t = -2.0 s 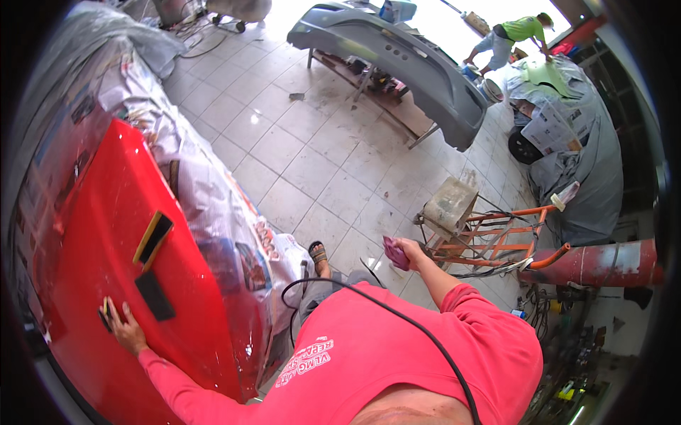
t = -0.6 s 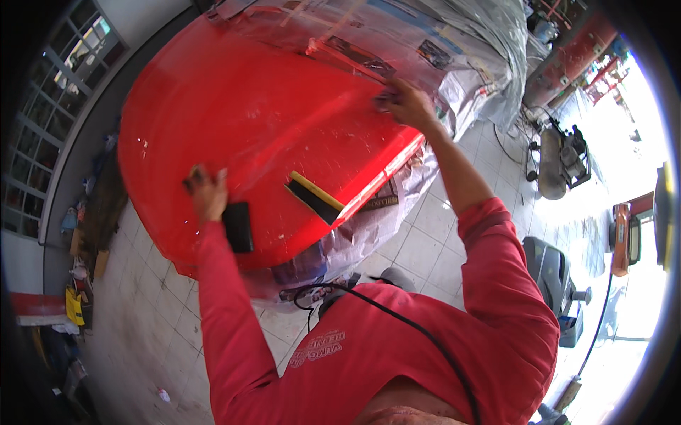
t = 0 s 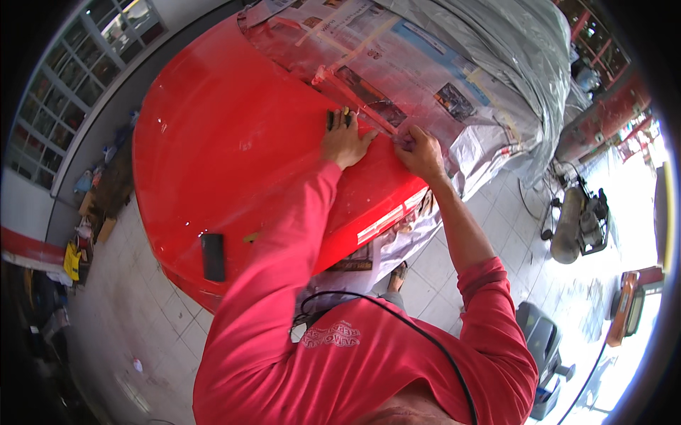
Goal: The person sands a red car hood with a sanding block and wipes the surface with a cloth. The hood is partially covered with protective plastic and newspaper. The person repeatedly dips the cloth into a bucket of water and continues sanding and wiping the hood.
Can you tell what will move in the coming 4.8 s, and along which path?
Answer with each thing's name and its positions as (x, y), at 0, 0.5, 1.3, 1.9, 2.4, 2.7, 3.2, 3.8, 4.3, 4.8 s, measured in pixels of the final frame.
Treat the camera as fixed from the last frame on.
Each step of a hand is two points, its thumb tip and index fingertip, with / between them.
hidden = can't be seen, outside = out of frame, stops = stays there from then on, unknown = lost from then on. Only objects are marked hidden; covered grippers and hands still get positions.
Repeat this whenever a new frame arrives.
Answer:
purple cloth: (404, 139) (372, 51) (388, 52) (381, 69) (336, 196) (355, 182) stops
black sanding block: (213, 256) (213, 256) hidden hidden hidden (207, 244) (212, 258) (276, 194) (269, 173) (285, 171)
yellow-backed black sandpaper sheet: (252, 238) (252, 238) (252, 238) (252, 238) (252, 238) (258, 241) (264, 191) (293, 175) (261, 168) (282, 169)
black sandpaper sheet: (338, 119) (267, 108) (299, 118) (253, 144) (237, 220) stops
left hand: (376, 131)/(349, 108) (295, 121)/(273, 107) (305, 140)/(308, 122) (250, 142)/(250, 110) (227, 223)/(208, 206) (211, 241)/(195, 240) (199, 246)/(199, 236) (241, 189)/(239, 180) (254, 182)/(248, 173) (270, 179)/(258, 170)
right hand: (395, 144)/(403, 136) (368, 69)/(365, 60) (383, 56)/(387, 54) (377, 66)/(368, 59) (335, 209)/(319, 187) (282, 254)/(270, 239) (266, 184)/(256, 177) (292, 172)/(274, 166) (285, 205)/(267, 164) (296, 200)/(288, 129)

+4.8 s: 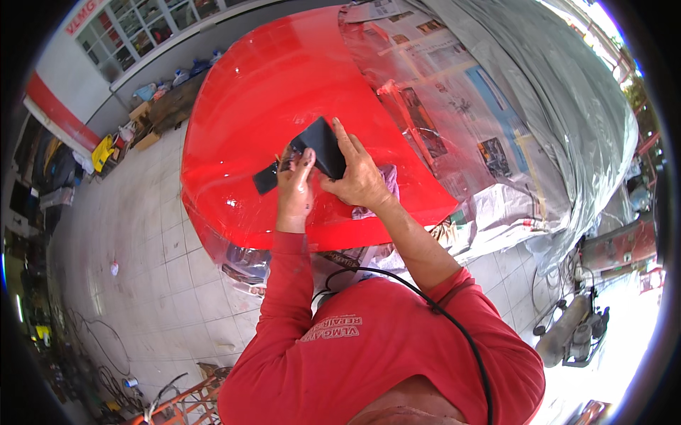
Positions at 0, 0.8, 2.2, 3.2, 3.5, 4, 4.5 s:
purple cloth: (385, 189) (338, 116) (456, 104) (457, 100) (454, 103) (457, 105) (451, 103)
black sanding block: (320, 148) (336, 140) (340, 102) (381, 136) (368, 124) (370, 142) (319, 131)
yellow-backed black sandpaper sheet: (320, 148) (336, 140) (342, 101) (385, 135) (371, 123) (373, 141) (322, 130)
left hand: (307, 153)/(301, 142) (355, 146)/(344, 133) (342, 111)/(338, 96) (380, 139)/(374, 122) (374, 135)/(367, 120) (367, 148)/(356, 134) (329, 140)/(321, 125)
right hand: (321, 179)/(340, 118) (341, 137)/(346, 124) (443, 113)/(445, 107) stops

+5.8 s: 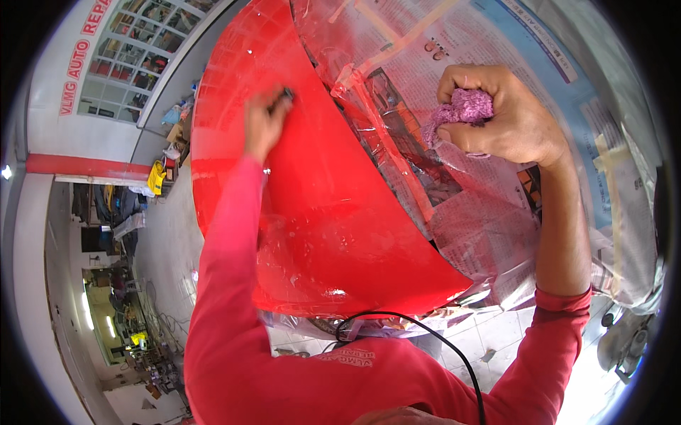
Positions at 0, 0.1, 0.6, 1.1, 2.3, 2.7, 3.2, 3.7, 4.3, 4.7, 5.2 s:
purple cloth: (460, 110) (447, 116) (442, 118) (465, 124) (452, 135) (464, 127) (472, 129) (470, 128) (483, 116) (450, 130) (440, 139)
black sanding block: (284, 98) (261, 75) (267, 58) (303, 63) (268, 42) (325, 159) (326, 184) (311, 128) (278, 151) (236, 91) (262, 61)
yellow-backed black sandpaper sheet: (284, 98) (261, 75) (267, 58) (303, 63) (268, 42) (325, 159) (326, 184) (311, 128) (278, 151) (236, 91) (262, 61)
left hand: (284, 108)/(277, 96) (277, 77)/(266, 72) (286, 61)/(280, 57) (301, 68)/(293, 59) (275, 44)/(265, 45) (327, 162)/(323, 133) (329, 183)/(326, 152) (315, 139)/(309, 115) (286, 153)/(278, 132) (245, 93)/(238, 90) (273, 67)/(265, 60)
right hand: (442, 136)/(445, 117) (442, 135)/(446, 117) (441, 137)/(453, 120) (446, 151)/(451, 124) (438, 154)/(438, 127) (450, 147)/(454, 126) (457, 151)/(461, 125) (456, 151)/(459, 129) (468, 139)/(472, 121) (445, 154)/(448, 132) (440, 155)/(438, 134)

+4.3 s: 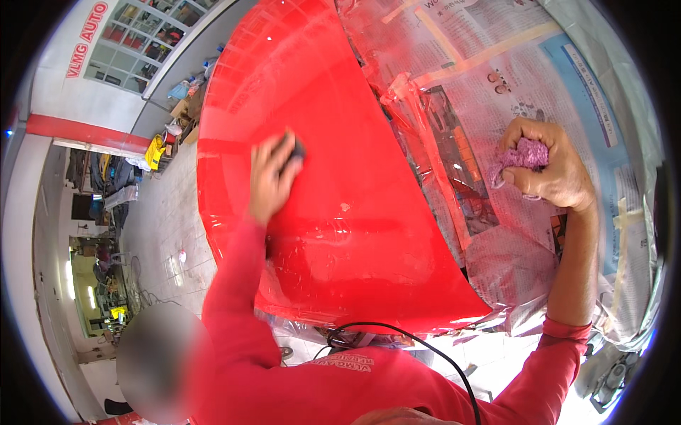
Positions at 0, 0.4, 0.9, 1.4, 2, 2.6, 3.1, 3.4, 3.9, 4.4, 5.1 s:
purple cloth: (524, 156) (491, 166) (480, 173) (467, 168) (454, 156) (472, 143) (474, 144) (470, 146) (490, 157) (421, 225) (454, 219)
black sanding block: (292, 155) (247, 83) (280, 53) (313, 93) (350, 122) (362, 175) (371, 182) (332, 92) (383, 136) (365, 180) (387, 170)
yellow-backed black sandpaper sheet: (292, 155) (247, 83) (280, 53) (313, 93) (350, 122) (362, 175) (371, 182) (332, 92) (383, 136) (365, 180) (387, 170)
left hand: (300, 158)/(293, 134) (257, 85)/(248, 81) (291, 61)/(283, 53) (317, 105)/(311, 87) (361, 139)/(349, 117) (368, 167)/(357, 143) (367, 187)/(369, 156) (340, 109)/(338, 85) (386, 154)/(382, 124) (367, 193)/(369, 160) (382, 195)/(384, 157)
right hand: (506, 176)/(512, 160) (483, 189)/(488, 166) (478, 189)/(478, 166) (467, 190)/(460, 163) (458, 185)/(452, 153) (470, 171)/(475, 143) (473, 174)/(473, 146) (468, 175)/(466, 145) (484, 186)/(484, 155) (417, 235)/(423, 209) (446, 224)/(460, 208)

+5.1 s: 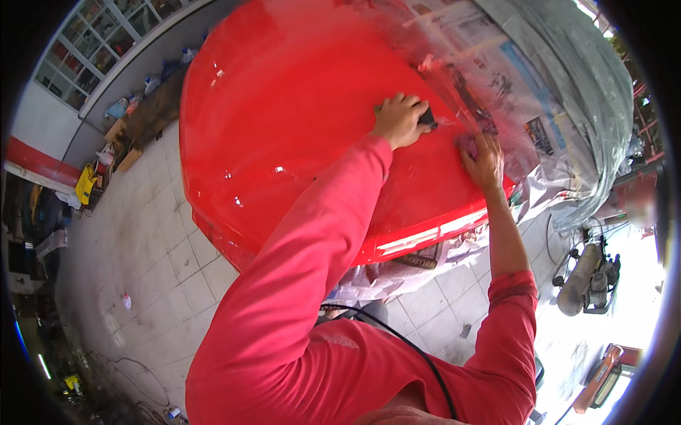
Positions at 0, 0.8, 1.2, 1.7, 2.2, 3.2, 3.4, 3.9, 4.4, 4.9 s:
purple cloth: (468, 147) (488, 175) (482, 173) (484, 177) (486, 174) (486, 169) (488, 171) (484, 169) (478, 170) (481, 181)
black sanding block: (424, 117) (323, 128) (444, 117) (226, 132) (235, 129) (346, 102) (304, 122) (331, 73) (266, 100) (285, 97)
yellow-backed black sandpaper sheet: (424, 117) (323, 128) (444, 117) (226, 132) (235, 129) (346, 102) (304, 122) (331, 73) (266, 100) (285, 97)
left hand: (420, 135)/(420, 108) (327, 136)/(322, 114) (439, 124)/(429, 106) (245, 124)/(234, 129) (247, 127)/(234, 121) (367, 100)/(351, 89) (311, 128)/(300, 108) (337, 83)/(330, 64) (275, 109)/(270, 89) (297, 108)/(289, 86)
right hand: (463, 152)/(471, 138) (482, 173)/(491, 161) (478, 173)/(485, 162) (480, 177)/(489, 167) (482, 174)/(491, 164) (483, 170)/(491, 160) (482, 169)/(490, 161) (479, 170)/(488, 161) (475, 172)/(485, 161) (476, 178)/(483, 163)

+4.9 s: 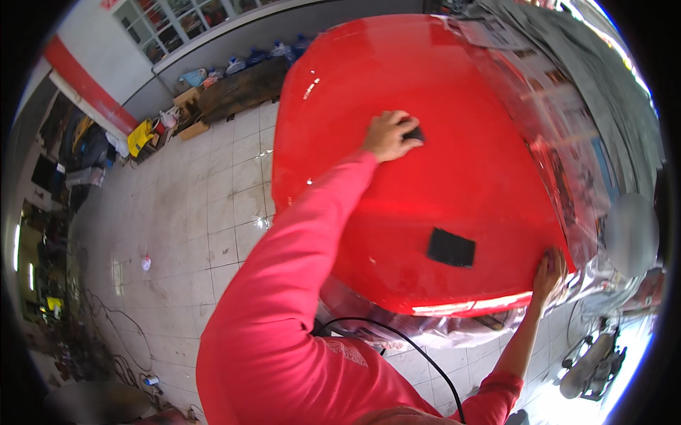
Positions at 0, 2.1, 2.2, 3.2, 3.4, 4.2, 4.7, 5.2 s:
purple cloth: (551, 260) (522, 248) (522, 244) (526, 247) (525, 237) (528, 246) (526, 236) (529, 253)
black sanding block: (411, 133) (470, 136) (482, 124) (398, 190) (521, 192) (516, 201) (521, 160) (448, 162)
yellow-backed black sandpaper sheet: (411, 133) (470, 136) (482, 124) (398, 190) (521, 192) (516, 201) (521, 160) (448, 162)
left hand: (420, 148)/(418, 124) (438, 158)/(458, 148) (457, 146)/(474, 135) (394, 201)/(422, 188) (507, 201)/(525, 194) (502, 206)/(521, 199) (511, 170)/(526, 160) (430, 171)/(453, 158)
right hand: (548, 257)/(556, 245) (515, 248)/(535, 243) (515, 244)/(534, 239) (522, 250)/(539, 245) (520, 242)/(537, 235) (521, 251)/(538, 242) (521, 243)/(537, 236) (523, 254)/(539, 248)

